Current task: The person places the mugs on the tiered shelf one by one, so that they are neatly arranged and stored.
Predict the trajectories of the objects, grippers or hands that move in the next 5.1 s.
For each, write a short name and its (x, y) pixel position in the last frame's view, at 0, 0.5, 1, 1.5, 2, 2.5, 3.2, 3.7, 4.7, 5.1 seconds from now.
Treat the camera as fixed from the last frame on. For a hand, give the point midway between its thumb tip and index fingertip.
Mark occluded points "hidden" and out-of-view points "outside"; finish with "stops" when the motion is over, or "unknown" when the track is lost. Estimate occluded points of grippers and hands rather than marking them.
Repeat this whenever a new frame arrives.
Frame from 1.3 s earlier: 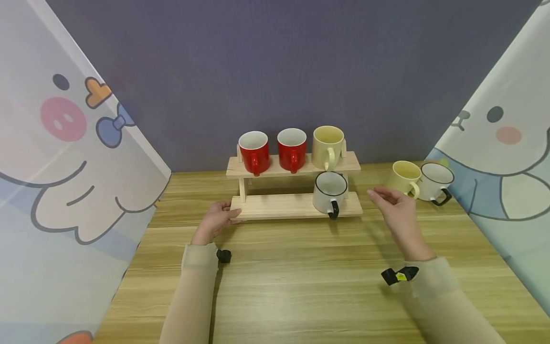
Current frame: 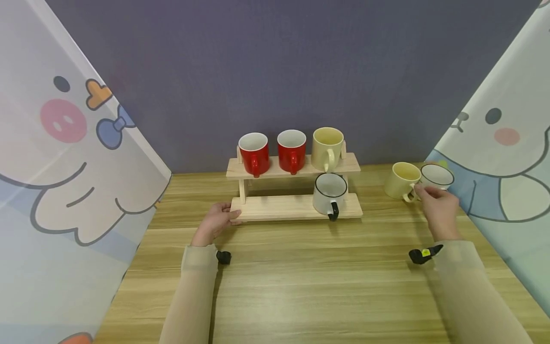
yellow mug: (402, 181) (402, 180) (402, 180) (400, 182) (395, 184) (386, 195) (368, 216) (344, 228) (291, 214) (290, 202)
right hand: (426, 188) (420, 187) (417, 187) (415, 188) (413, 194) (409, 207) (397, 228) (371, 237) (304, 230) (293, 216)

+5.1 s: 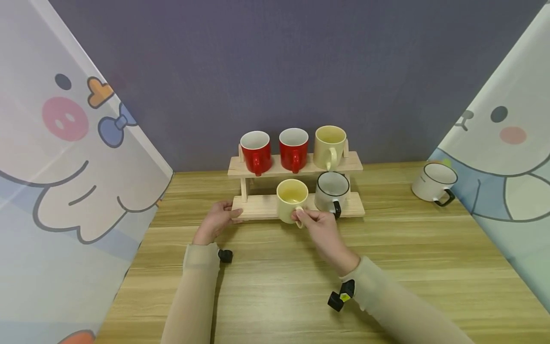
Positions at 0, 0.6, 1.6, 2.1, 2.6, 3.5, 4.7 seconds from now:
right hand: (295, 215) (295, 206) (300, 214) (326, 203) (374, 184) (452, 176) (457, 192)

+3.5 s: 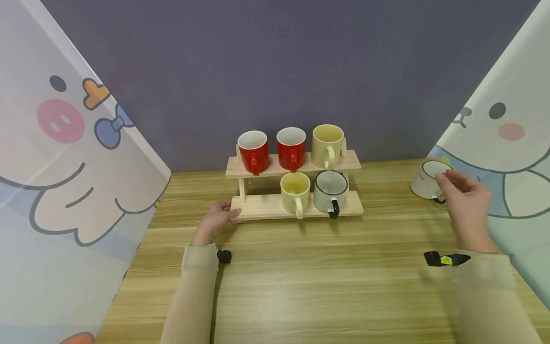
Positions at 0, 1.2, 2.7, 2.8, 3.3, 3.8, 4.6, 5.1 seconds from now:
white mug with black rim and handle: (431, 180) (433, 180) (416, 180) (414, 179) (407, 181) (396, 182) (336, 202) (295, 212)
right hand: (450, 173) (455, 190) (438, 190) (436, 190) (432, 193) (428, 198) (364, 217) (313, 227)

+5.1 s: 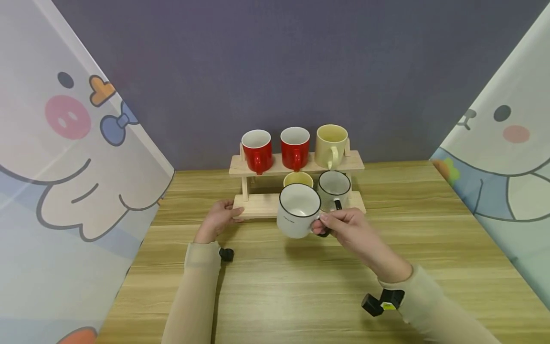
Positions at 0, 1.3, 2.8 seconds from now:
white mug with black rim and handle: (298, 211) (264, 196) (262, 195)
right hand: (316, 226) (257, 214) unknown

